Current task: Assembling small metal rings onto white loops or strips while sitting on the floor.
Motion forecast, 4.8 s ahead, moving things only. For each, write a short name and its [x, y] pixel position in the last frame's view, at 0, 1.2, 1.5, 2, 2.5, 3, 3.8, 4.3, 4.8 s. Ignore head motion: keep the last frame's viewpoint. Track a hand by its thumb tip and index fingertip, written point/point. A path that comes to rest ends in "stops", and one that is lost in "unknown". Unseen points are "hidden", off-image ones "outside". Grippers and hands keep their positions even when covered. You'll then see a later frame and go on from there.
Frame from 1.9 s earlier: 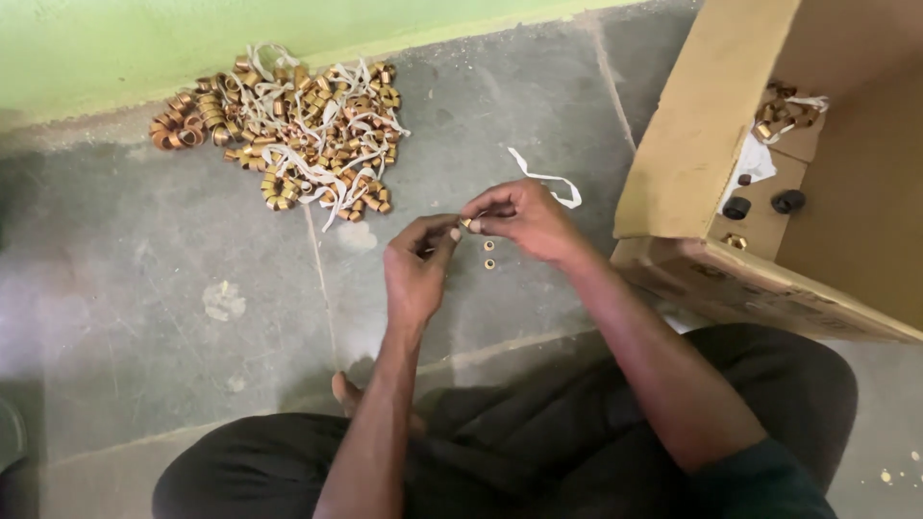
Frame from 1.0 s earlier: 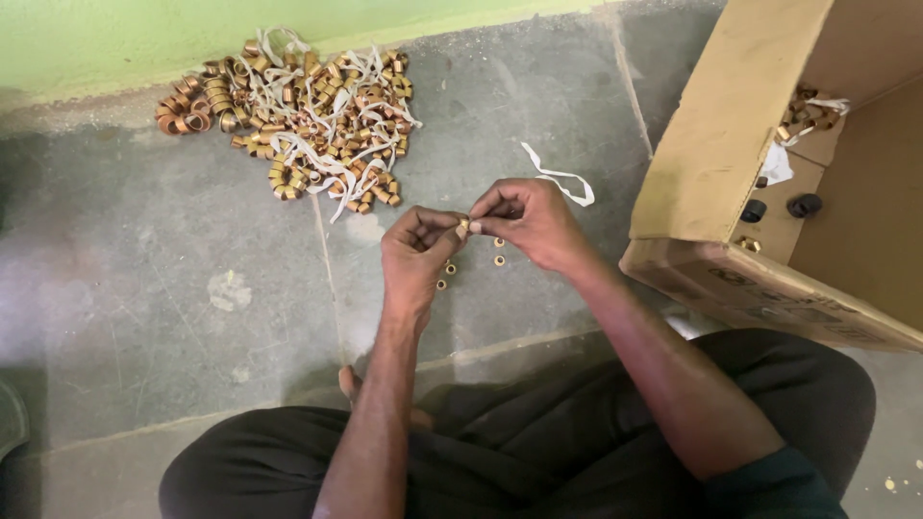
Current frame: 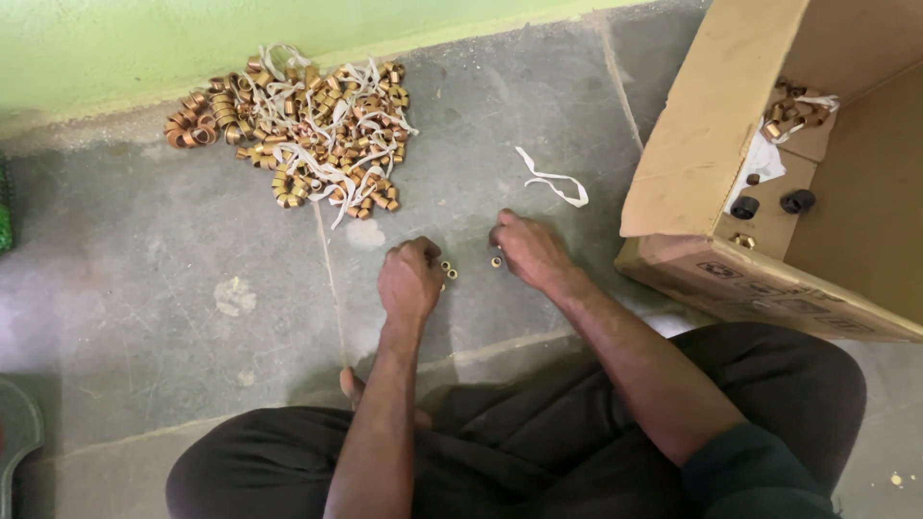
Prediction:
small brass ring: hidden [461, 221] [458, 229] [457, 229] [442, 233] hidden hidden hidden [423, 260]
small brass ring: [496, 262] [496, 262] [496, 262] [496, 262] [496, 262] [496, 262] [461, 224] [462, 225] [432, 248]
left hand: [432, 261]/[436, 255] [454, 225]/[457, 217] [457, 229]/[460, 220] [451, 233]/[460, 224] [449, 233]/[446, 224] [416, 259]/[419, 243] [455, 230]/[455, 216] [458, 233]/[454, 218] [416, 226]/[413, 214]
right hand: [512, 246]/[495, 245] [474, 223]/[465, 214] [472, 227]/[466, 219] [471, 226]/[466, 219] [479, 229]/[479, 220] [504, 244]/[496, 236] [472, 229]/[465, 215] [474, 226]/[465, 217] [477, 211]/[481, 211]

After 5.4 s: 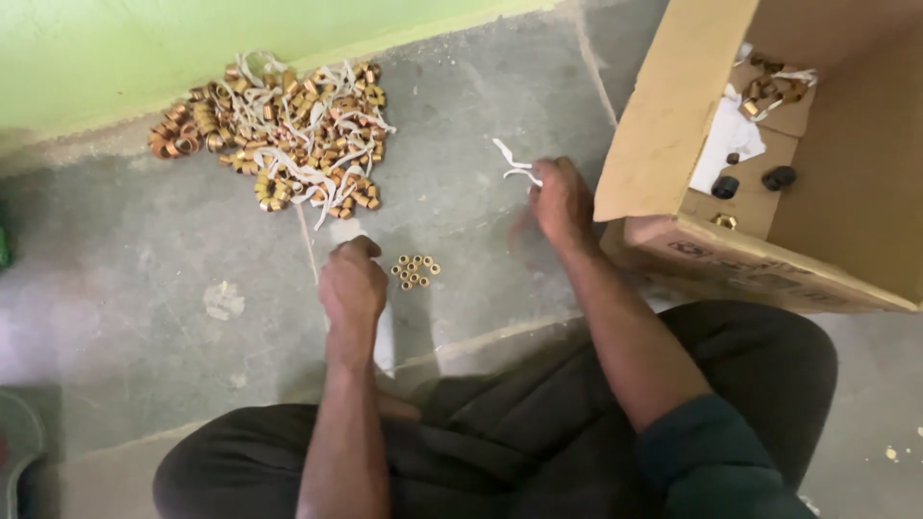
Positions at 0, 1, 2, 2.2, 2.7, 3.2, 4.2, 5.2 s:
white cloth strip: [519, 167] [470, 290] [400, 259] [398, 249] [398, 259] [394, 249] [435, 215] [413, 234]
small brass ring: [434, 268] hidden [457, 263] [451, 232] [418, 229] [414, 228] [490, 176] hidden
left hand: [373, 266]/[378, 256] [446, 254]/[449, 245] [399, 261]/[396, 254] [402, 247]/[400, 245] [400, 234]/[398, 234] [399, 232]/[397, 232] [394, 260]/[397, 261] [413, 239]/[417, 234]
right hand: [534, 187]/[535, 168] [484, 266]/[475, 267] [457, 270]/[464, 259] [458, 239]/[457, 230] [430, 234]/[425, 221] [428, 237]/[423, 222] [506, 171]/[494, 161] [441, 227]/[432, 214]

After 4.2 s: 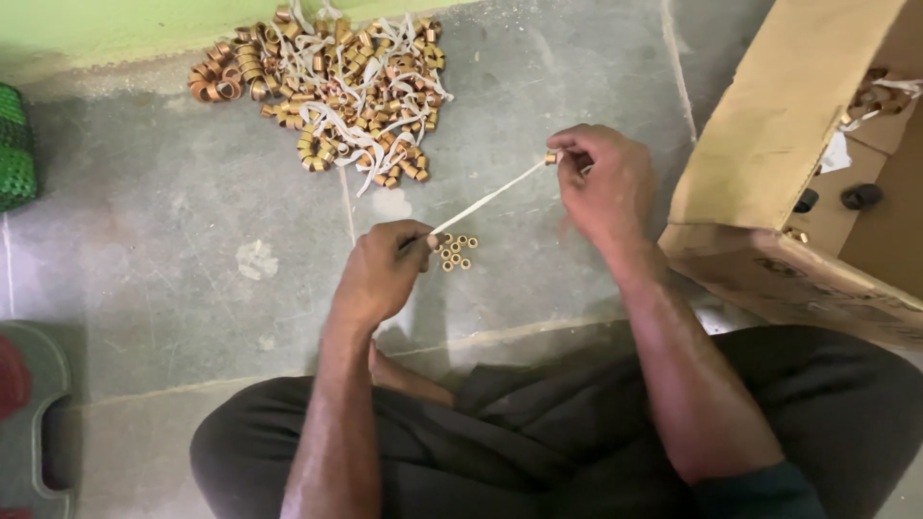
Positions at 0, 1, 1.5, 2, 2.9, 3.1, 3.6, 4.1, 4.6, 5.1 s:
white cloth strip: [487, 198] [465, 216] [439, 222] [451, 212] [457, 211] [453, 213] [438, 197] [452, 204] [448, 213] [446, 217]
small brass ring: [472, 242] [472, 242] [483, 215] [467, 203] [475, 198] hidden hidden hidden hidden hidden
small brass ring: [466, 264] [466, 264] [466, 264] [466, 264] [466, 264] [466, 264] [476, 223] [486, 185] [459, 206] [468, 213]
left hand: [431, 241]/[433, 241] [456, 220]/[460, 215] [438, 213]/[443, 204] [441, 216]/[433, 181] [426, 203]/[424, 185] [440, 204]/[443, 184] [425, 207]/[427, 204] [435, 213]/[435, 211] [438, 214]/[439, 210] [419, 206]/[422, 193]
right hand: [564, 153]/[553, 140] [485, 208]/[477, 194] [487, 220]/[484, 208] [479, 209]/[467, 194] [490, 177]/[487, 173] [478, 194]/[470, 188] [461, 253]/[467, 240] [498, 183]/[489, 172] [469, 208]/[458, 194] [492, 185]/[487, 180]

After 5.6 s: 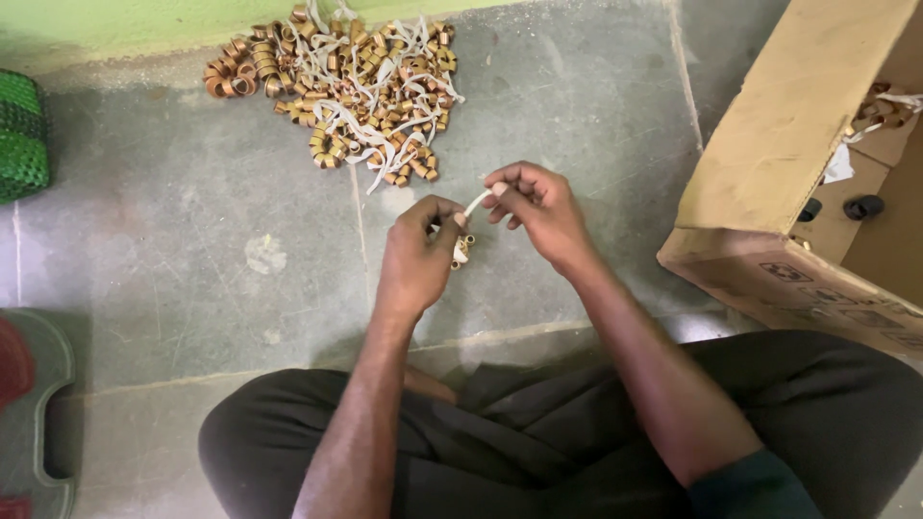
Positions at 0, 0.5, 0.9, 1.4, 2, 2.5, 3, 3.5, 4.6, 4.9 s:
white cloth strip: [472, 208] [454, 199] [468, 205] [462, 217] [471, 226] [444, 195] [462, 206] [461, 212] [446, 192] [448, 196]
small brass ring: [470, 239] [499, 210] [490, 191] [470, 211] hidden hidden hidden hidden hidden hidden
small brass ring: [463, 258] [463, 258] [463, 258] [463, 258] hidden hidden [497, 187] [467, 208] hidden hidden
small brass ring: [462, 247] [462, 247] [462, 247] [462, 247] [462, 247] [462, 247] [462, 247] [462, 247] [462, 247] [483, 244]
left hand: [459, 216]/[463, 215] [438, 208]/[442, 208] [450, 214]/[454, 216] [454, 218]/[455, 214] [473, 222]/[478, 222] [433, 205]/[435, 204] [451, 218]/[453, 215] [454, 219]/[458, 216] [433, 204]/[434, 205] [435, 205]/[437, 205]
right hand: [494, 195]/[485, 190] [505, 217]/[503, 206] [500, 192]/[489, 180] [482, 209]/[484, 206] [479, 210]/[487, 205] [458, 267]/[461, 252] [507, 185]/[500, 177] [476, 212]/[471, 197] [469, 245]/[455, 234] [483, 245]/[478, 238]

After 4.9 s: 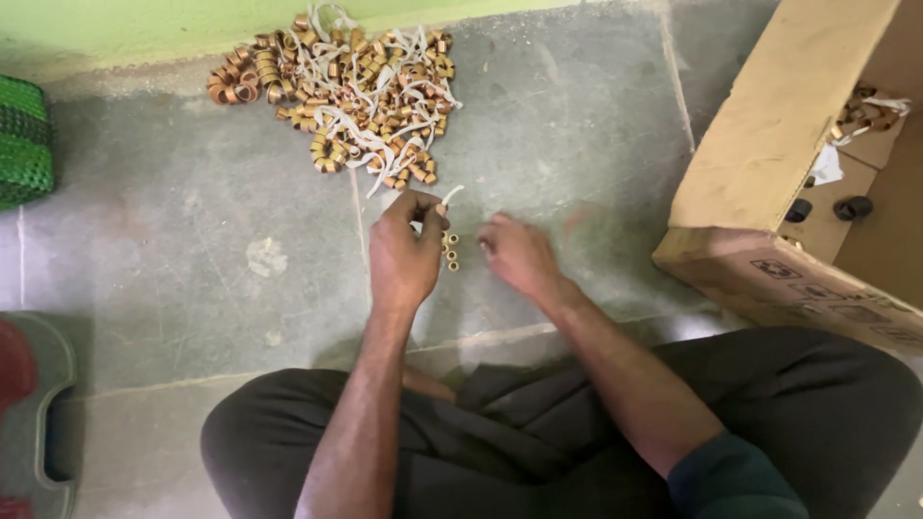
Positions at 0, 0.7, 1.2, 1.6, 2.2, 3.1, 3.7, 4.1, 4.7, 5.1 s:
white cloth strip: [448, 198] [462, 211] [465, 219] [448, 199] [455, 202] [463, 221] [438, 188] [447, 200] [458, 207] [452, 215]
small brass ring: [453, 239] [453, 239] [453, 239] [453, 239] [453, 239] [453, 239] [453, 239] [503, 208] [470, 198] [454, 208]
small brass ring: [483, 245] [470, 202] hidden hidden hidden hidden hidden hidden hidden hidden
small brass ring: [453, 265] [453, 265] [453, 265] [453, 265] [491, 195] [472, 204] hidden hidden hidden hidden
left hand: [436, 207]/[437, 207] [455, 214]/[455, 216] [445, 211]/[446, 192] [441, 208]/[444, 209] [443, 209]/[446, 211] [439, 210]/[443, 198] [431, 200]/[438, 189] [435, 210]/[437, 199] [452, 216]/[450, 209] [451, 215]/[451, 209]
right hand: [483, 247]/[478, 240] [477, 210]/[469, 193] [487, 199]/[484, 190] [477, 216]/[473, 206] [497, 194]/[492, 184] [486, 191]/[480, 181] [471, 232]/[461, 201] [505, 210]/[502, 200] [478, 207]/[472, 192] [468, 210]/[458, 198]

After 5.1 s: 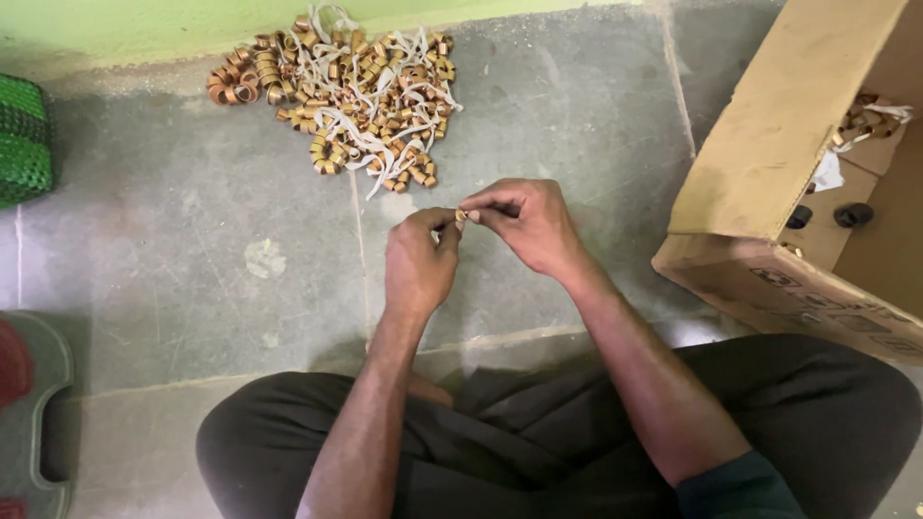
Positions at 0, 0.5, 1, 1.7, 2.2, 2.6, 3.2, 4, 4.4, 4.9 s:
white cloth strip: [457, 221] [474, 210] [457, 259] [448, 244] [464, 236] [480, 232] [431, 185] [466, 205] [471, 207] [469, 213]
small brass ring: [461, 215] [456, 261] [450, 315] [450, 315] [450, 315] [450, 315] [450, 315] [479, 206] [480, 204] [471, 213]
left hand: [456, 220]/[456, 214] [461, 217]/[467, 202] [429, 214]/[437, 206] [399, 217]/[407, 206] [427, 230]/[437, 223] [465, 210]/[477, 208] [421, 204]/[431, 209] [449, 216]/[457, 220] [453, 218]/[461, 222] [456, 221]/[460, 225]
right hand: [473, 216]/[463, 203] [486, 203]/[479, 193] [468, 243]/[464, 234] [490, 253]/[490, 249] [510, 207]/[512, 213] [506, 218]/[500, 221] [439, 320]/[450, 300] [500, 197]/[492, 190] [502, 196]/[494, 189] [495, 203]/[486, 197]

